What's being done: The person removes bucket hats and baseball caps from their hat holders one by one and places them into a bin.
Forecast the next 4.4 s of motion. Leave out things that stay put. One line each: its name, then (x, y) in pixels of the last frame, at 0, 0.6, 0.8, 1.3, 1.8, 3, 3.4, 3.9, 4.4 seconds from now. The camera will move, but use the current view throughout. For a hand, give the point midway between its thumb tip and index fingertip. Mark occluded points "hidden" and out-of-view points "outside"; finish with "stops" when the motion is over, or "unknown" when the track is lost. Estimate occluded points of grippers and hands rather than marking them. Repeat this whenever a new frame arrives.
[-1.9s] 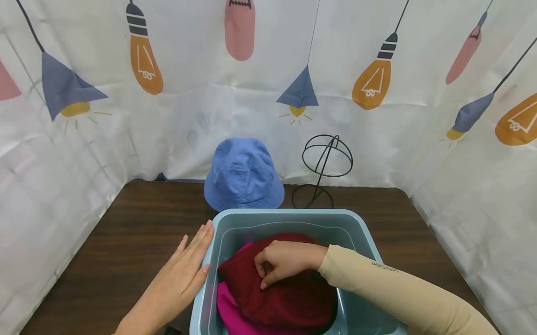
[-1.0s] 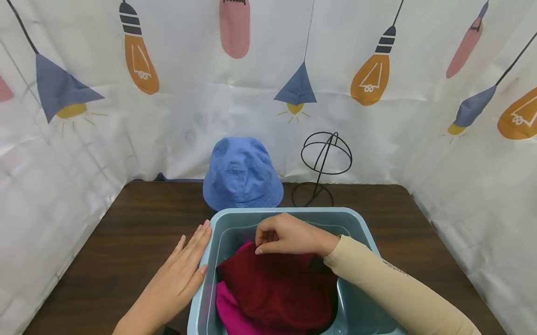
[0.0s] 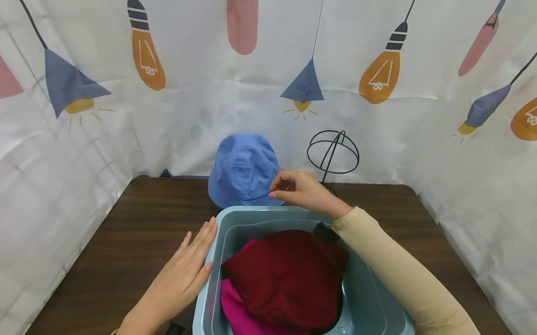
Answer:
blue bucket hat: (246, 171) (246, 171) (246, 171) (246, 171) (247, 172) (250, 168) (253, 165) (262, 164) (256, 169)
right hand: (262, 197) (257, 160) (254, 157) (249, 155) (248, 155) (245, 136) (253, 127) (262, 125) (249, 135)

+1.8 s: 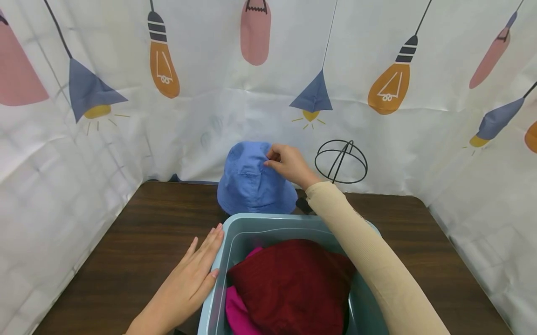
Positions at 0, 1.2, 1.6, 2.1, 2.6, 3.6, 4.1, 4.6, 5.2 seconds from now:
blue bucket hat: (256, 179) (259, 174) (262, 172) (270, 171) (264, 175) (265, 178) (262, 173) (270, 167) (266, 181)
right hand: (256, 162) (255, 143) (263, 134) (271, 133) (258, 142) (254, 149) (260, 145) (278, 136) (264, 160)

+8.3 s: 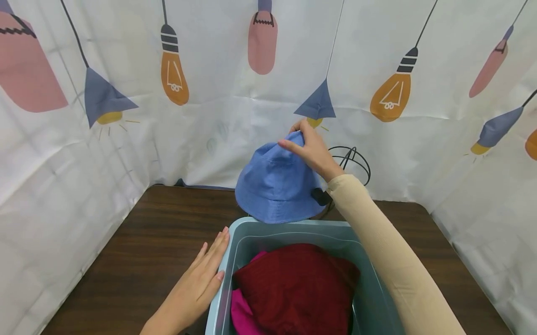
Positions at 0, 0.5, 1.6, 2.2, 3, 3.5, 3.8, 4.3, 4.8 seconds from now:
blue bucket hat: (279, 181) (285, 185) (294, 182) (291, 208) (301, 253) (300, 269) (304, 274) (304, 284) (303, 289)
left hand: (217, 257) (218, 257) (219, 256) (219, 257) (220, 253) (223, 250) (260, 243) (297, 270) (292, 276)
right hand: (277, 137) (279, 157) (298, 154) (299, 196) (313, 284) (309, 317) (307, 304) (300, 281) (301, 285)

